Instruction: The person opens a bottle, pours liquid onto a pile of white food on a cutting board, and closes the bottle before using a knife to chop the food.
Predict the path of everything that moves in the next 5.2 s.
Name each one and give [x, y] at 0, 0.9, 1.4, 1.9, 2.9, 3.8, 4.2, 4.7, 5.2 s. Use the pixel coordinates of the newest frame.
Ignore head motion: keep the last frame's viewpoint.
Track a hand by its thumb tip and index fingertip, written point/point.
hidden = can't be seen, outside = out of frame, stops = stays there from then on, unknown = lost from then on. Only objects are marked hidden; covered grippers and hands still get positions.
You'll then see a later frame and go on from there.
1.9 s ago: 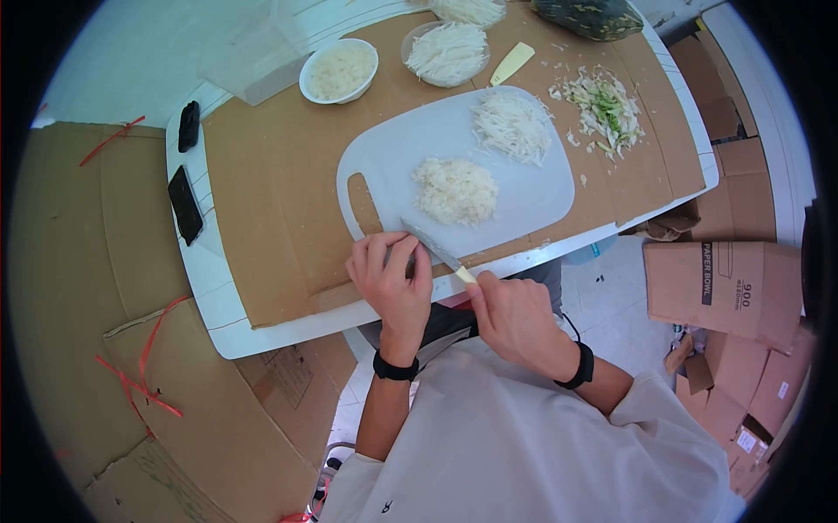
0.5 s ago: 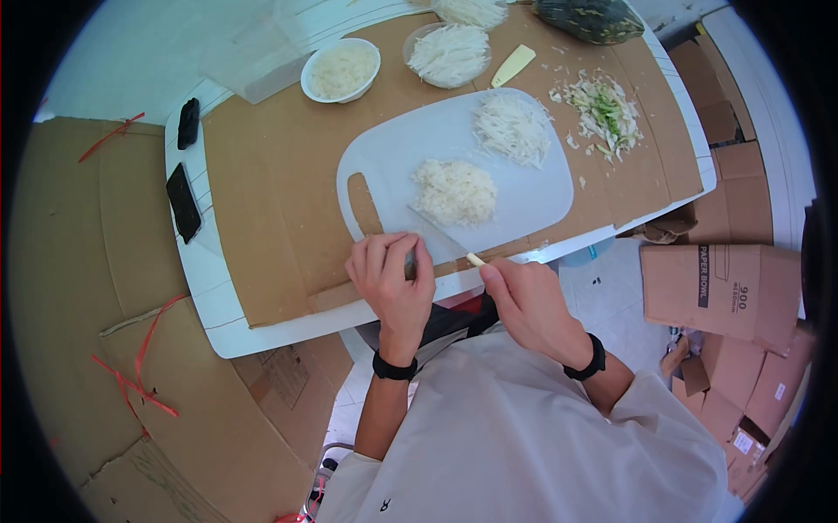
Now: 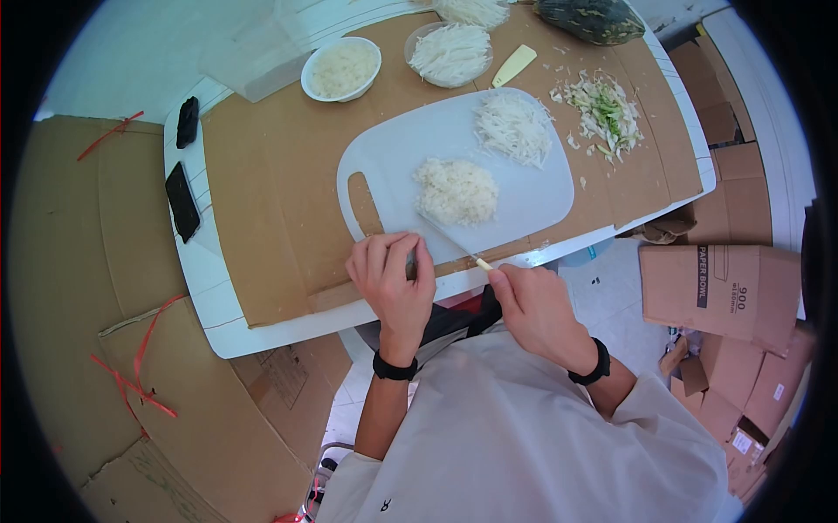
right hand: [494, 272]/[504, 295] [491, 269]/[502, 292] [479, 279]/[494, 296] [489, 289]/[506, 305] [480, 278]/[498, 294] [504, 281]/[513, 302] [496, 265]/[505, 287] [489, 272]/[498, 289] [480, 282]/[496, 296]

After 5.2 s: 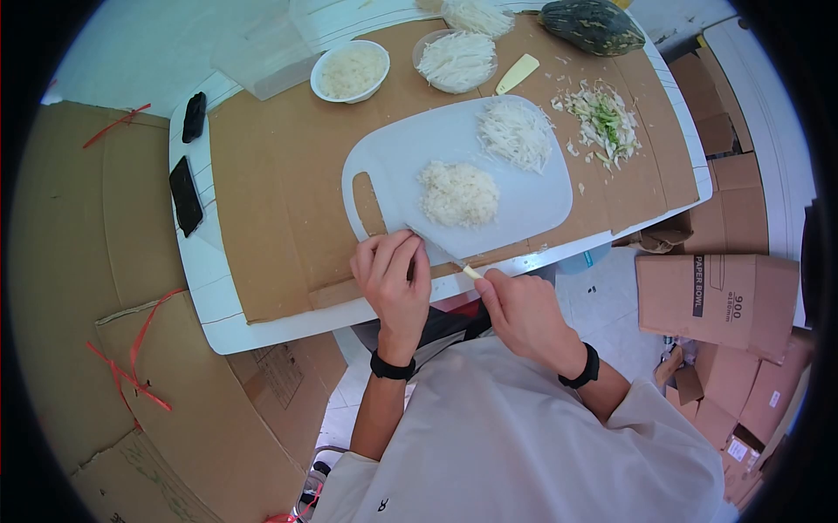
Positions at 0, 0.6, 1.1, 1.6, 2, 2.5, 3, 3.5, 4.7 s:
small knife with cream handle: [458, 263] [446, 258] [447, 256] [471, 275] [482, 272] [477, 255] [474, 257] stops
right hand: [480, 282]/[495, 297] [463, 279]/[484, 295] [463, 278]/[480, 294] [489, 298]/[499, 316] [507, 290]/[513, 308] [501, 272]/[512, 285] [493, 273]/[505, 291] [490, 271]/[505, 290] [485, 265]/[507, 280]

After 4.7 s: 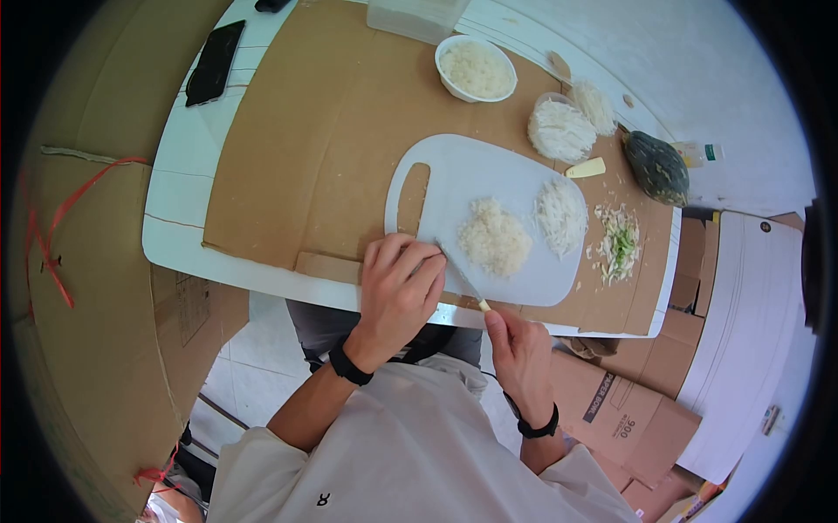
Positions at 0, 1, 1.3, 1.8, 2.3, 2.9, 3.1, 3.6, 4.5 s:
small knife with cream handle: [477, 295] [479, 297] [480, 299] [475, 300] [469, 304] [463, 300] [465, 301] [489, 310] [481, 300]
small bunch of white vegetable strips: hidden hidden [418, 258] [432, 272] [420, 262] hidden hidden hidden hidden
right hand: [490, 312]/[496, 333] [497, 311]/[494, 331] [497, 315]/[492, 335] [493, 317]/[487, 340] [485, 325]/[479, 347] [472, 320]/[471, 339] [475, 322]/[474, 344] [503, 333]/[496, 357] [498, 320]/[490, 334]

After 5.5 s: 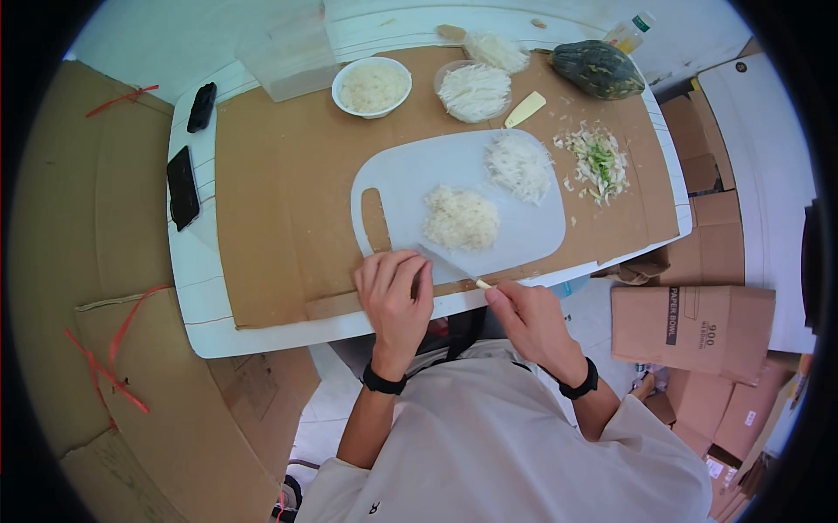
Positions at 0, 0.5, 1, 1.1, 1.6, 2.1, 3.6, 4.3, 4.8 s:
small knife with cream handle: [471, 276] [471, 274] [464, 284] [463, 286] [457, 286] [444, 274] [465, 290] [478, 293] [466, 288]
right hand: [491, 292]/[505, 311] [491, 289]/[500, 308] [486, 301]/[497, 318] [483, 304]/[495, 319] [475, 306]/[489, 322] [460, 293]/[475, 309] [483, 306]/[498, 326] [497, 310]/[508, 331] [485, 303]/[498, 325]

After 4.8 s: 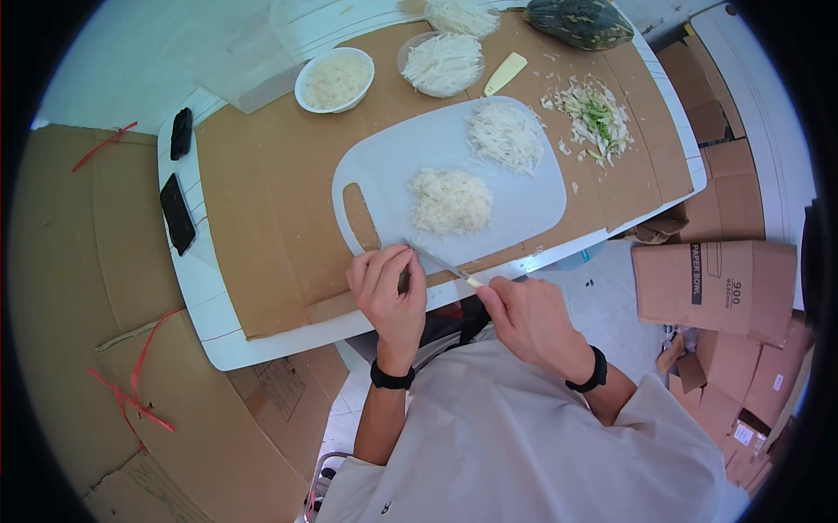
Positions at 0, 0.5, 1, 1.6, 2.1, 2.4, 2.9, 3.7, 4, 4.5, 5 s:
right hand: [484, 288]/[501, 309] [491, 276]/[505, 298] [484, 280]/[499, 302] [476, 290]/[494, 307] [479, 294]/[498, 311] [493, 300]/[510, 320] [484, 289]/[498, 309] [490, 298]/[502, 320] [495, 300]/[508, 321] [482, 299]/[495, 316] [468, 293]/[484, 309]

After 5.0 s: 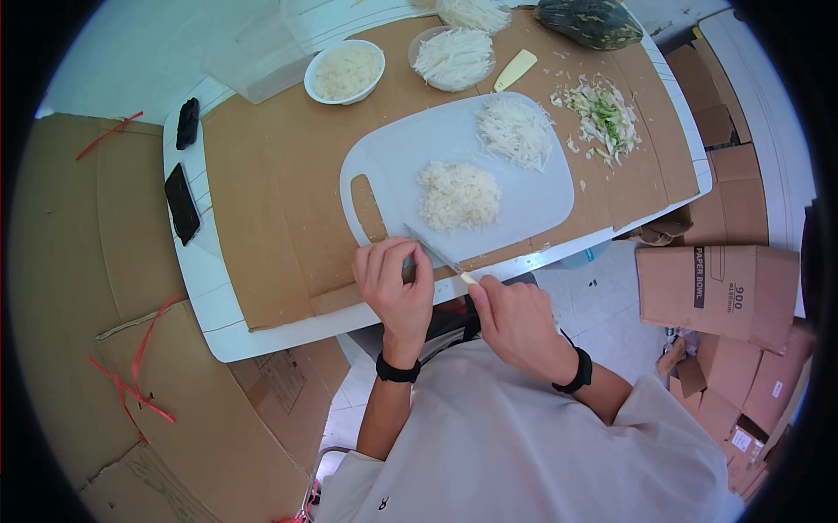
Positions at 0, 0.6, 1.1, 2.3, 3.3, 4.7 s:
small knife with cream handle: [456, 268] [461, 270] [464, 277] [456, 271] [474, 262] [466, 258]
right hand: [475, 287]/[490, 304] [481, 288]/[492, 307] [481, 296]/[496, 312] [475, 291]/[493, 307] [496, 278]/[509, 301] [489, 270]/[500, 290]

